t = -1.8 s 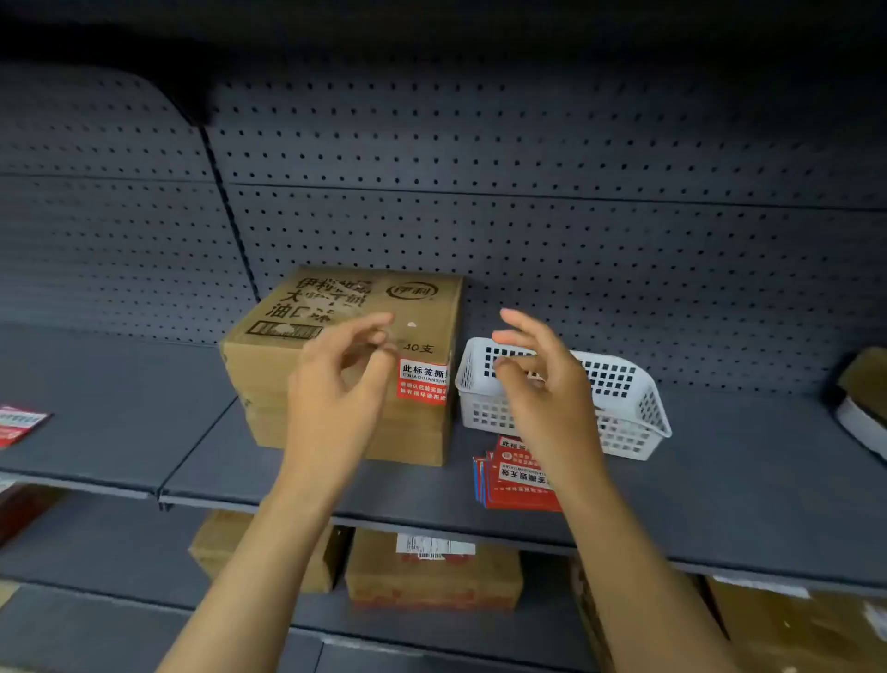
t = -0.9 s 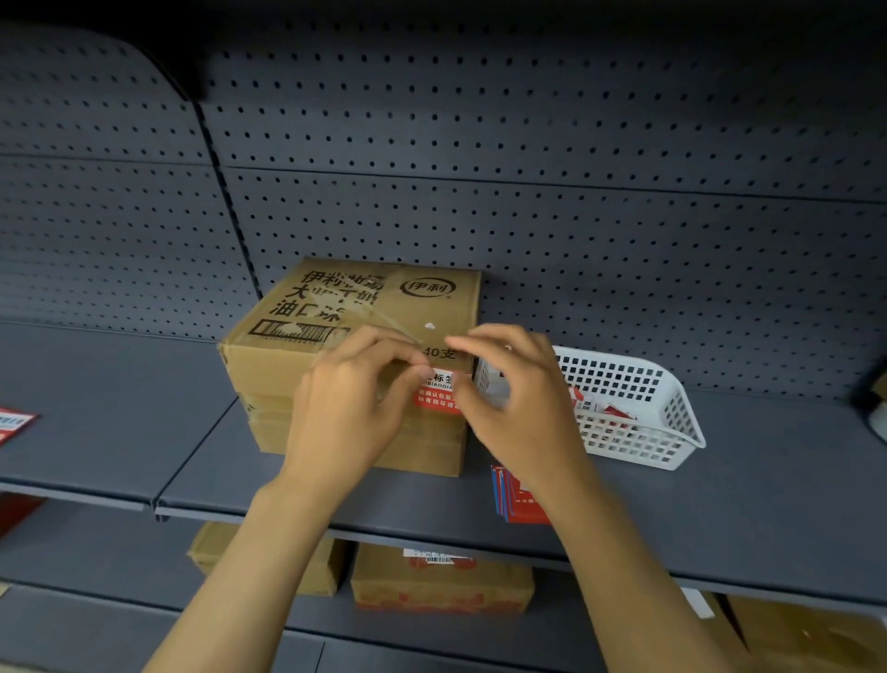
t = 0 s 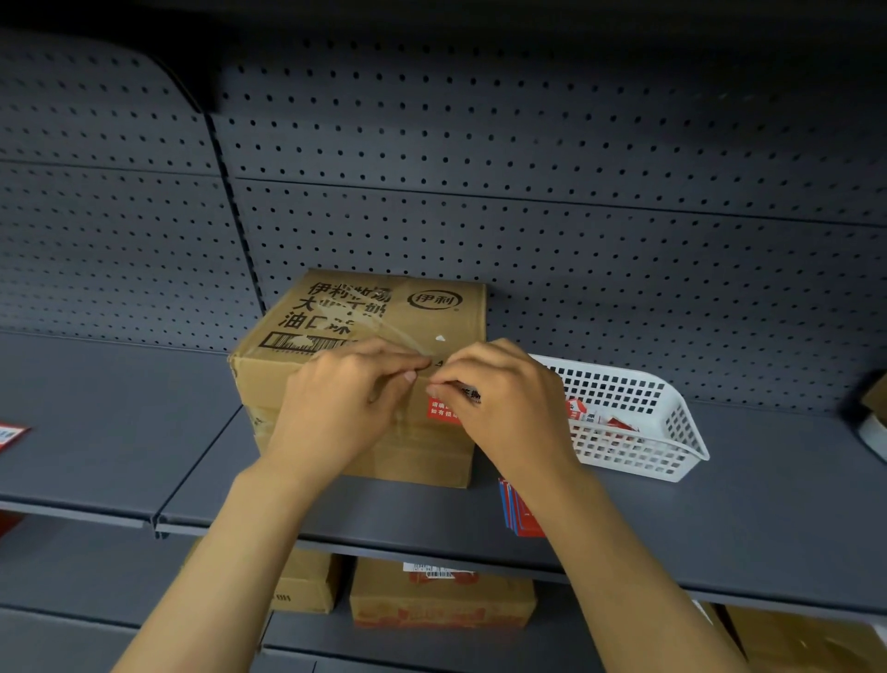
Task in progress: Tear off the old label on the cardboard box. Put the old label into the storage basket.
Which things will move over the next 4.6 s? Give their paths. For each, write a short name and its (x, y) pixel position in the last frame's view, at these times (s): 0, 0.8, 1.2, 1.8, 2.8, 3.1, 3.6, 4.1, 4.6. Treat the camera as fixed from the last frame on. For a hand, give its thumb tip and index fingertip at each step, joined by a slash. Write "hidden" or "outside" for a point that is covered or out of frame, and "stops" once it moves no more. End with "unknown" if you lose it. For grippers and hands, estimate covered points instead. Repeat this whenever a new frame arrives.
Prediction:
old red and white label: (446, 407) (453, 408) (456, 409) (469, 412) (603, 415) (628, 431) (613, 330) (596, 329) (596, 331)
left hand: (413, 370)/(429, 359) (411, 373)/(424, 364) (409, 372)/(427, 362) (410, 370)/(428, 360) (505, 337)/(509, 314) (594, 393)/(581, 346) (543, 317)/(548, 313) (550, 313)/(559, 294) (604, 351)/(606, 300)
right hand: (432, 385)/(438, 387) (442, 410)/(434, 382) (447, 408)/(441, 410) (492, 401)/(475, 427) (563, 361)/(571, 368) (577, 370)/(557, 297) (621, 347)/(643, 260) (670, 313)/(638, 290) (620, 319)/(610, 292)

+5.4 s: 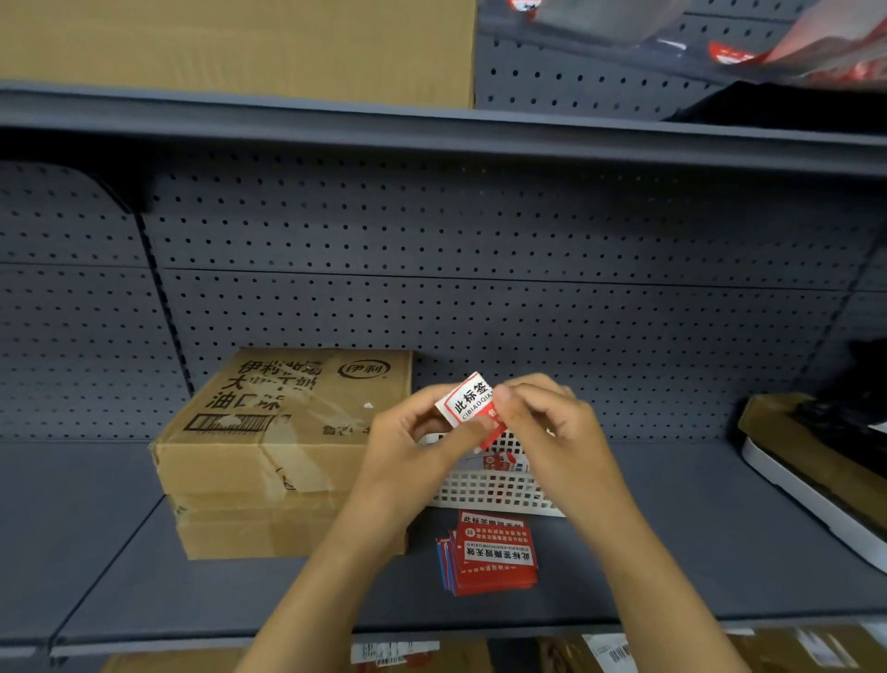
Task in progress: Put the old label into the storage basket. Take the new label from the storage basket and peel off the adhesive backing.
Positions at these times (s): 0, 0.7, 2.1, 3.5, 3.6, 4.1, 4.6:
old red and white label: (473, 409) (534, 371) hidden hidden hidden hidden hidden
new red and white label: (496, 548) (496, 548) (496, 548) (496, 548) (496, 548) (501, 545) (517, 531)
left hand: (489, 419)/(486, 392) (518, 348)/(524, 338) (483, 392)/(488, 349) (484, 544)/(491, 510) (483, 554)/(486, 511) (487, 558)/(482, 510) (499, 481)/(479, 434)
right hand: (495, 387)/(476, 422) (530, 350)/(517, 365) (518, 382)/(525, 399) (509, 538)/(505, 507) (502, 548)/(506, 508) (504, 551)/(508, 505) (522, 523)/(517, 502)

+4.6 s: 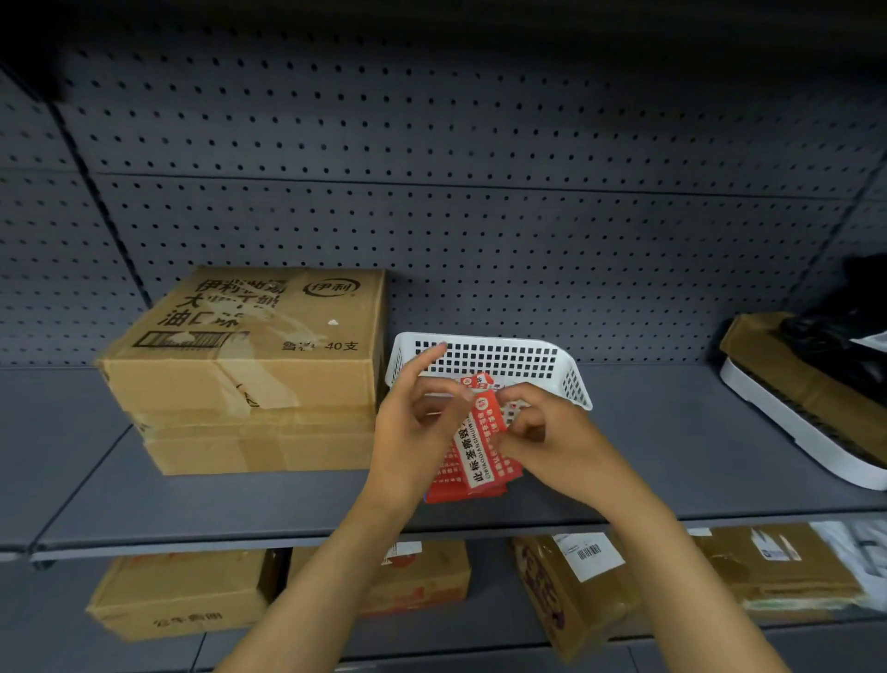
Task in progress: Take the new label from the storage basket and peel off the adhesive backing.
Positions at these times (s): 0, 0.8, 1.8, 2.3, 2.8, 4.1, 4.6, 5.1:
new red and white label: (484, 441) (503, 305) (445, 290) (449, 313) (439, 320) (615, 302) (600, 295) (504, 269)
white backing paper with red edges: hidden hidden hidden hidden hidden (493, 317) (472, 335) hidden
left hand: (466, 394)/(447, 348) (443, 320)/(459, 315) (438, 295)/(452, 297) (439, 300)/(447, 300) (437, 303)/(444, 308) (444, 301)/(429, 316) (479, 325)/(477, 333) (532, 319)/(507, 287)
right hand: (490, 434)/(485, 415) (504, 331)/(517, 289) (453, 305)/(448, 284) (461, 301)/(449, 294) (455, 301)/(442, 303) (672, 295)/(657, 305) (637, 291)/(624, 300) (533, 279)/(517, 277)

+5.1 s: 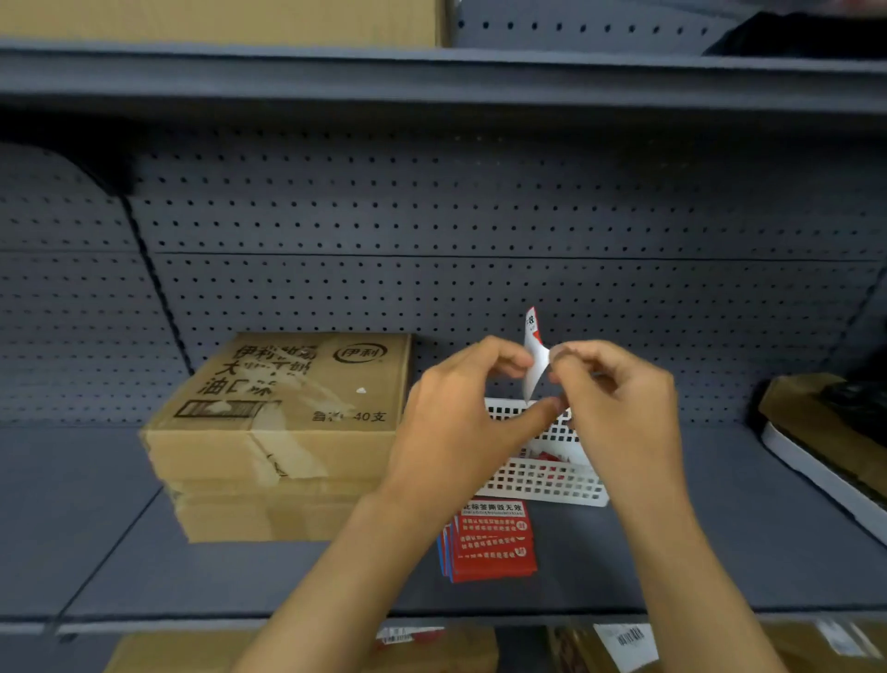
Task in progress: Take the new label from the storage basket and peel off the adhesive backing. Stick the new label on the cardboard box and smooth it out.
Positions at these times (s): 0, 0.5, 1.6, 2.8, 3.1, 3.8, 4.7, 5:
new red and white label: (534, 354) (414, 386) (271, 498) (286, 489) (286, 489) (274, 493) stops
left hand: (563, 400)/(535, 367) (367, 393)/(366, 391) (225, 498)/(219, 501) (248, 492)/(236, 496) (245, 491)/(234, 495) (244, 482)/(155, 432) (243, 488)/(142, 430) (254, 496)/(148, 431)
right hand: (562, 357)/(545, 356) (447, 380)/(461, 364) (298, 495)/(303, 506) (306, 491)/(312, 498) (305, 491)/(317, 497) (254, 534)/(242, 489) (294, 548)/(285, 483) (284, 547)/(273, 482)

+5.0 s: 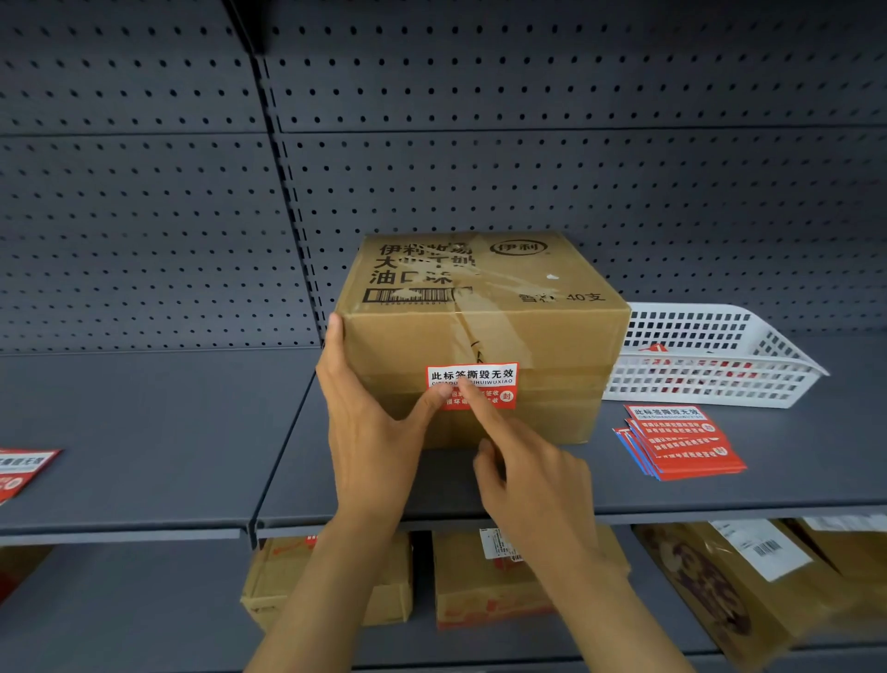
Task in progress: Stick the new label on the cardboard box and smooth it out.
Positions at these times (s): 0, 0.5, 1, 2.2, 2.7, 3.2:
left hand: (456, 389)/(338, 317) (451, 399)/(334, 316) (439, 403)/(336, 318) (439, 408)/(352, 342) (455, 401)/(351, 340) (421, 398)/(338, 337)
right hand: (480, 448)/(470, 376) (501, 458)/(488, 386) (528, 463)/(509, 388) (512, 403)/(555, 441) (473, 399)/(508, 418) (511, 397)/(556, 444)

